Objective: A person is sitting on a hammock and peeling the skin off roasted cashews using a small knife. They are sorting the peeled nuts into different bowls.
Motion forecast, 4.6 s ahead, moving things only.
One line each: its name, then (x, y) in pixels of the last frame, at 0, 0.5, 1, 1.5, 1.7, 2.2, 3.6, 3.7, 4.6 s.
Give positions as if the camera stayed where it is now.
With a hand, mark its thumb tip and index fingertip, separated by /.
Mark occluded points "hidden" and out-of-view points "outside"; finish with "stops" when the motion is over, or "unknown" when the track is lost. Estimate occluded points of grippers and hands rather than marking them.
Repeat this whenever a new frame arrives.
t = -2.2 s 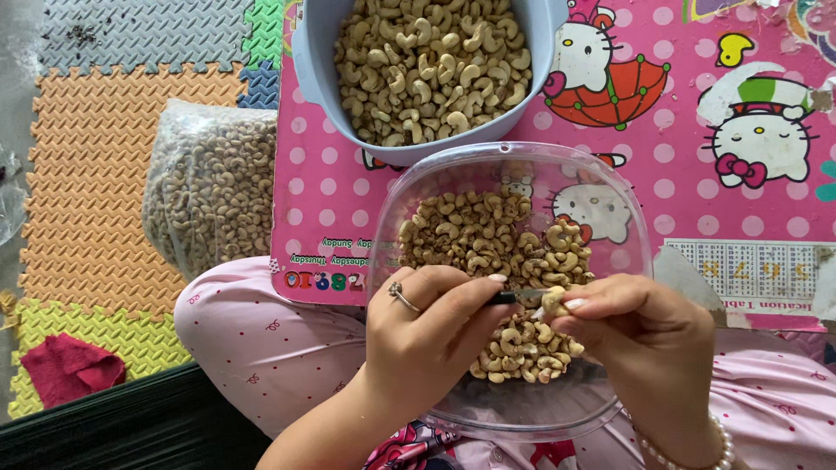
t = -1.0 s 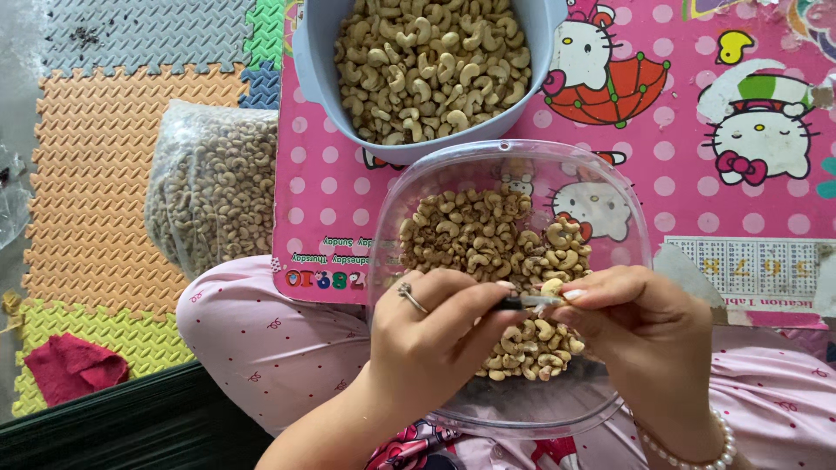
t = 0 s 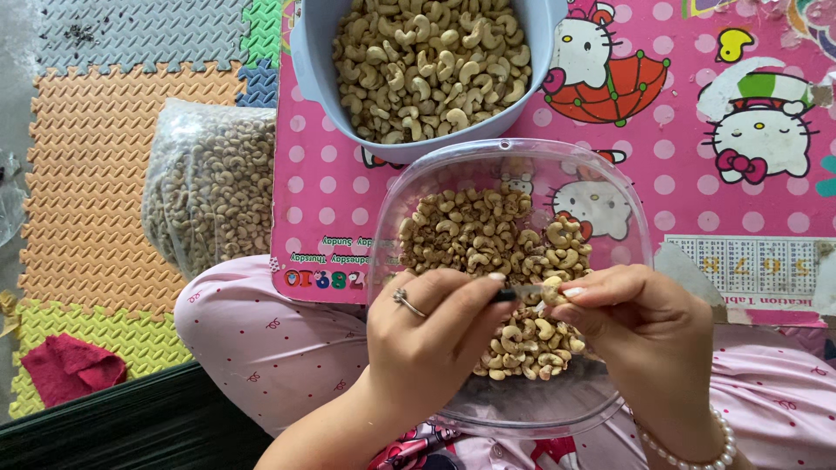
small black-handled knife: (513, 292) (515, 295) (521, 296) (522, 299) (520, 297) (520, 297) (524, 305) (522, 306) (532, 307)
left hand: (508, 300)/(496, 282) (512, 303)/(498, 285) (515, 304)/(502, 286) (516, 307)/(501, 288) (514, 305)/(501, 288) (518, 306)/(502, 286) (519, 316)/(509, 292) (518, 316)/(508, 293) (522, 316)/(519, 293)

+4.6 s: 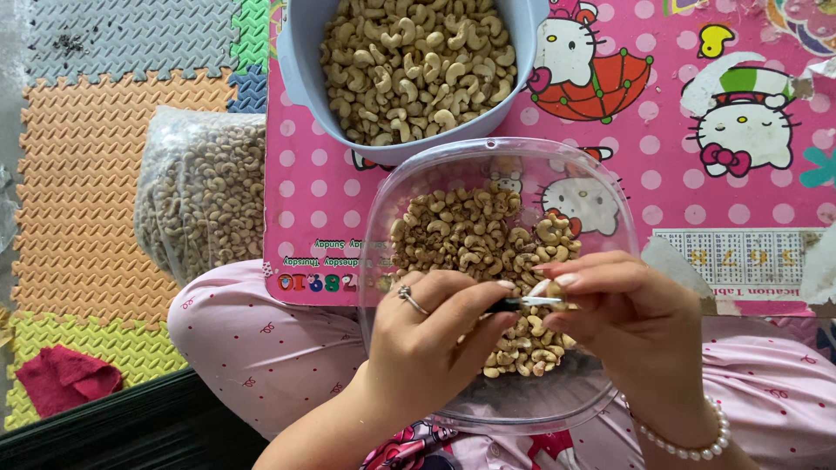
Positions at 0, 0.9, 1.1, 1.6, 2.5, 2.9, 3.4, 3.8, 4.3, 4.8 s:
small black-handled knife: (519, 303) (524, 308) (523, 306) (525, 308) (522, 304) (513, 301) (525, 305) (520, 300) (509, 297) (476, 352)
cashew nut: (554, 290) (552, 295) (553, 295) (552, 294) (552, 291) (555, 289) (547, 297) (548, 294) (543, 292) (515, 311)
left hand: (509, 313)/(506, 290) (509, 318)/(505, 296) (508, 314)/(505, 292) (510, 318)/(507, 292) (508, 311)/(503, 292) (502, 306)/(496, 287) (512, 313)/(509, 294) (507, 307)/(501, 287) (500, 303)/(493, 285) (518, 329)/(509, 301)
right hand: (549, 325)/(567, 290) (540, 331)/(563, 295) (541, 329)/(562, 292) (539, 327)/(564, 295) (545, 325)/(566, 290) (546, 319)/(563, 279) (536, 318)/(550, 294) (534, 321)/(547, 278) (531, 322)/(567, 281) (516, 325)/(539, 296)

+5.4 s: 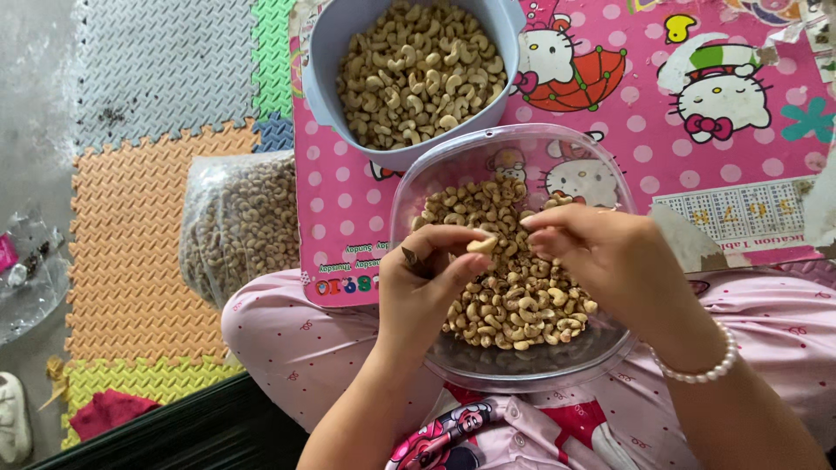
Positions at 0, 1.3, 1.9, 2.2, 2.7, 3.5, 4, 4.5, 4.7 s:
small black-handled knife: (411, 258) (422, 206) (440, 255) (478, 250) (537, 247) (537, 249) (535, 247) stops
cashew nut: hidden hidden (509, 240) (552, 241) (569, 236) (557, 246) (554, 245) (553, 241) (551, 239)
left hand: (487, 256)/(483, 241) (466, 190)/(474, 167) (487, 241)/(486, 199) (486, 260)/(479, 248) (514, 254)/(531, 237) (521, 256)/(528, 240) (518, 252)/(525, 239) (518, 251)/(522, 238) (514, 251)/(519, 238)
right hand: (536, 242)/(528, 225) (541, 254)/(514, 249) (512, 253)/(503, 231) (545, 263)/(558, 234) (566, 272)/(577, 231) (554, 276)/(568, 240) (553, 274)/(569, 236) (550, 269)/(566, 231) (548, 268)/(561, 228)

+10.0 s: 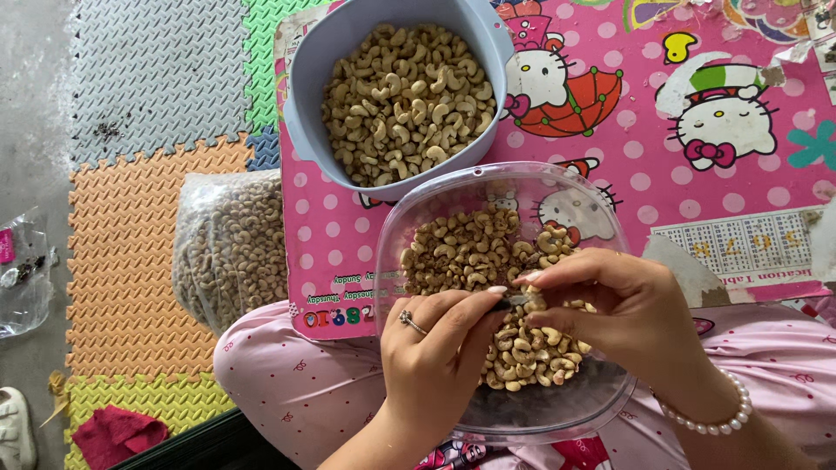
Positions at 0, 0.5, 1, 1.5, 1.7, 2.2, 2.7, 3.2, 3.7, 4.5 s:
right hand: (531, 328)/(532, 282) (537, 316)/(545, 278) (535, 320)/(540, 281) (537, 315)/(548, 279) (537, 320)/(543, 281) (535, 320)/(534, 282) (530, 318)/(529, 282) (531, 323)/(534, 268) (529, 319)/(543, 244) (531, 324)/(559, 269)

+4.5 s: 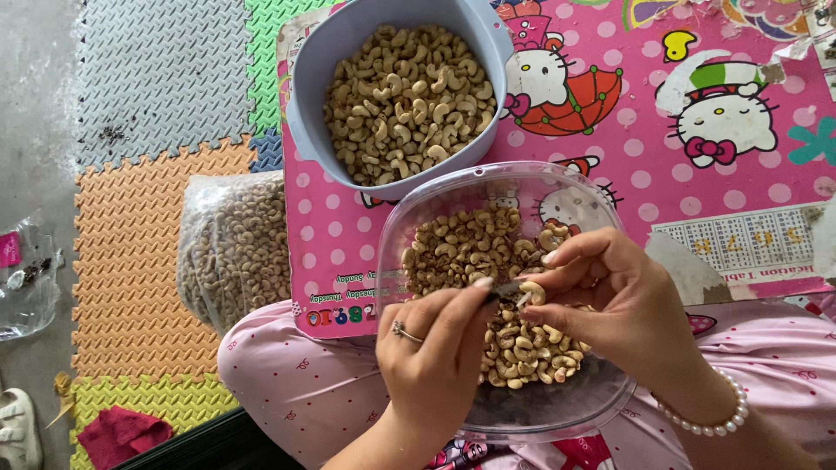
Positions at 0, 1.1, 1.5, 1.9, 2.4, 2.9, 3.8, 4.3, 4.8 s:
small black-handled knife: (496, 291) (514, 302) (510, 300) (509, 300) (472, 291) (431, 284) (437, 288) (471, 304) (475, 288)
left hand: (483, 304)/(483, 284) (500, 307)/(501, 295) (497, 305)/(498, 292) (500, 305)/(498, 292) (458, 298)/(460, 283) (432, 293)/(425, 281) (432, 299)/(432, 283) (471, 313)/(477, 295) (473, 295)/(476, 277)
right hand: (529, 320)/(557, 266) (534, 317)/(529, 277) (532, 318)/(527, 279) (530, 318)/(527, 280) (534, 312)/(541, 303) (542, 266)/(483, 286) (519, 253)/(493, 246) (520, 307)/(508, 281) (532, 308)/(529, 284)

